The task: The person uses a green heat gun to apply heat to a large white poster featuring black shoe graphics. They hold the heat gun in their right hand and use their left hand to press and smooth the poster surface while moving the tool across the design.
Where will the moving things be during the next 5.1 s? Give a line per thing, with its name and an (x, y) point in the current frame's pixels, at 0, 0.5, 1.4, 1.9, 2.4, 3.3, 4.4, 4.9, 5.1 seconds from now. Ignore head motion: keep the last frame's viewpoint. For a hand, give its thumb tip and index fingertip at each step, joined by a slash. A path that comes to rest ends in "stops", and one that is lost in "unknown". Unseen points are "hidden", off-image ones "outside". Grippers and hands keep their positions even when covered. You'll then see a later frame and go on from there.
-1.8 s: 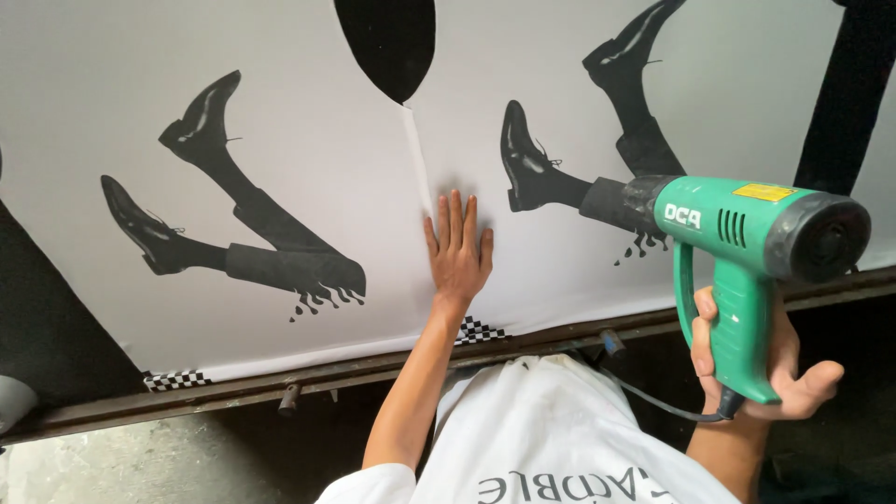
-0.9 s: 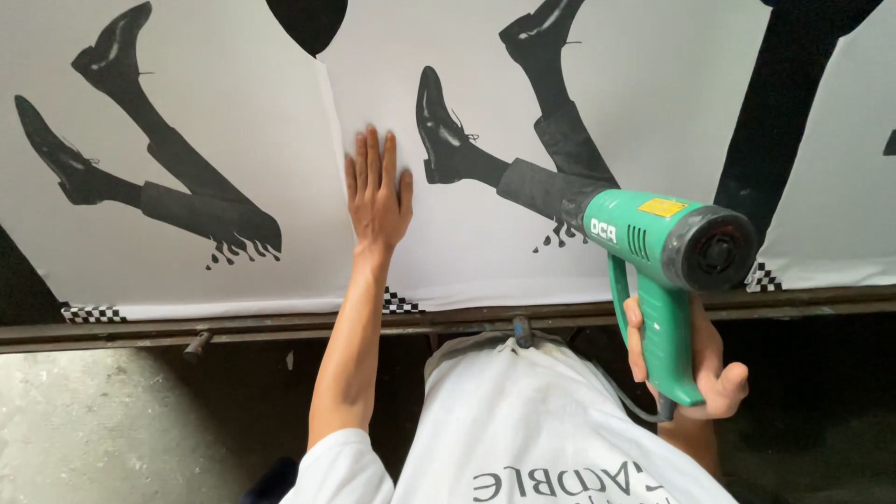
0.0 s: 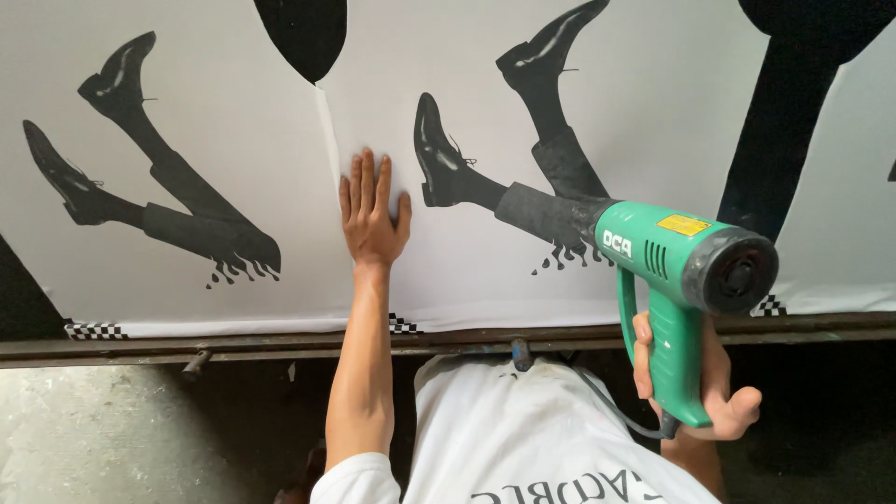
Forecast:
green heat gun: (675, 272) (686, 213) (668, 126) (700, 57) (744, 2) (649, 28) (648, 55) (639, 63) (634, 78)
left hand: (401, 190)/(386, 161) (401, 190)/(385, 160) (399, 185)/(380, 151) (387, 140)/(371, 101) (385, 141)/(372, 103) (381, 144)/(370, 103) (401, 151)/(366, 104) stops
right hand: (757, 398)/(675, 292) (765, 343)/(693, 234) (743, 243)/(679, 151) (788, 196)/(717, 92) (835, 146)/(758, 43) (772, 161)/(657, 66) (779, 200)/(644, 104) (769, 203)/(642, 99) (762, 213)/(636, 113)

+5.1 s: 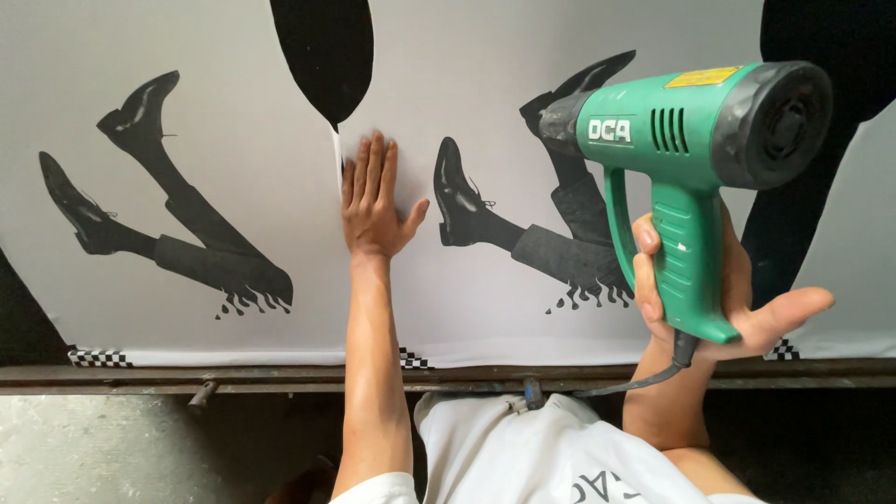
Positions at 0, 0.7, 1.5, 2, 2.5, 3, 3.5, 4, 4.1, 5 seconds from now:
green heat gun: (683, 154) (723, 133) (764, 64) (725, 97) (712, 127) (691, 148) (704, 185) (732, 220) (731, 230) (722, 277)
left hand: (428, 193)/(391, 144) (425, 189)/(391, 144) (425, 189)/(391, 145) (424, 189)/(391, 145) (426, 189)/(391, 145) (425, 190)/(390, 144) (426, 189)/(392, 145) (426, 188)/(393, 145) (426, 188)/(393, 144) (410, 182)/(396, 145)
right hand: (819, 305)/(682, 186) (851, 296)/(737, 165) (869, 227)/(783, 90) (858, 254)/(736, 138) (841, 285)/(715, 160) (821, 307)/(689, 183) (836, 342)/(710, 216) (848, 379)/(739, 246) (856, 382)/(728, 257) (799, 407)/(718, 301)

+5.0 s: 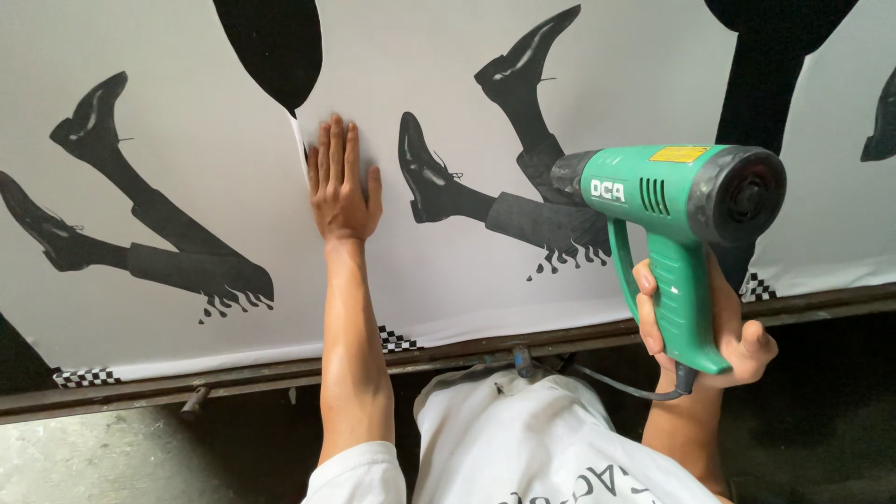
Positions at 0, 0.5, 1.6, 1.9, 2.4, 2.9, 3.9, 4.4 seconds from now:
green heat gun: (671, 213) (684, 244) (676, 209) (696, 211) (711, 231) (730, 218) (741, 266) (742, 286)
left hand: (371, 165)/(351, 128) (357, 162)/(352, 127) (368, 163)/(351, 126) (374, 160)/(349, 126) (454, 189)/(395, 153) (474, 225)/(475, 192) (439, 213)/(444, 195) (446, 218)/(431, 186)
right hand: (750, 325)/(671, 239) (762, 356)/(681, 271) (761, 325)/(677, 233) (780, 335)/(703, 238) (813, 351)/(720, 255) (826, 349)/(736, 248) (840, 384)/(743, 287) (827, 403)/(741, 306)

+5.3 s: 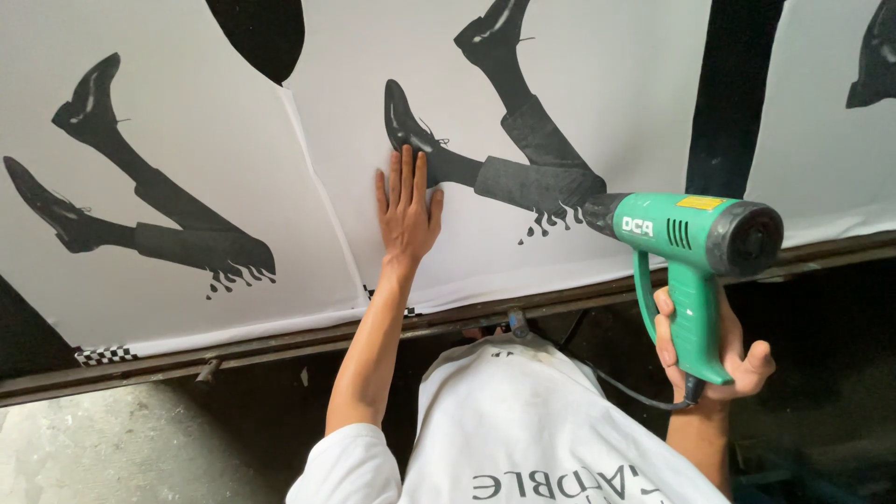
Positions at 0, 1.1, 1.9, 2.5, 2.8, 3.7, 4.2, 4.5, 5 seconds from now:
green heat gun: (689, 252) (660, 204) (645, 171) (633, 135) (627, 117) (586, 42) (592, 11) (598, 35) outside
left hand: (435, 186)/(419, 154) (432, 166)/(416, 129) (431, 167)/(412, 131) (418, 177)/(418, 145) (424, 176)/(410, 140) (429, 170)/(406, 133) (428, 169)/(407, 132) (427, 171)/(411, 135) (436, 175)/(420, 137)
right hand: (763, 345)/(690, 269) (741, 296)/(663, 225) (728, 267)/(653, 191) (721, 236)/(642, 153) (718, 218)/(637, 135) (695, 150)/(598, 71) (707, 125)/(603, 44) (715, 136)/(610, 57) (728, 101)/(633, 15)

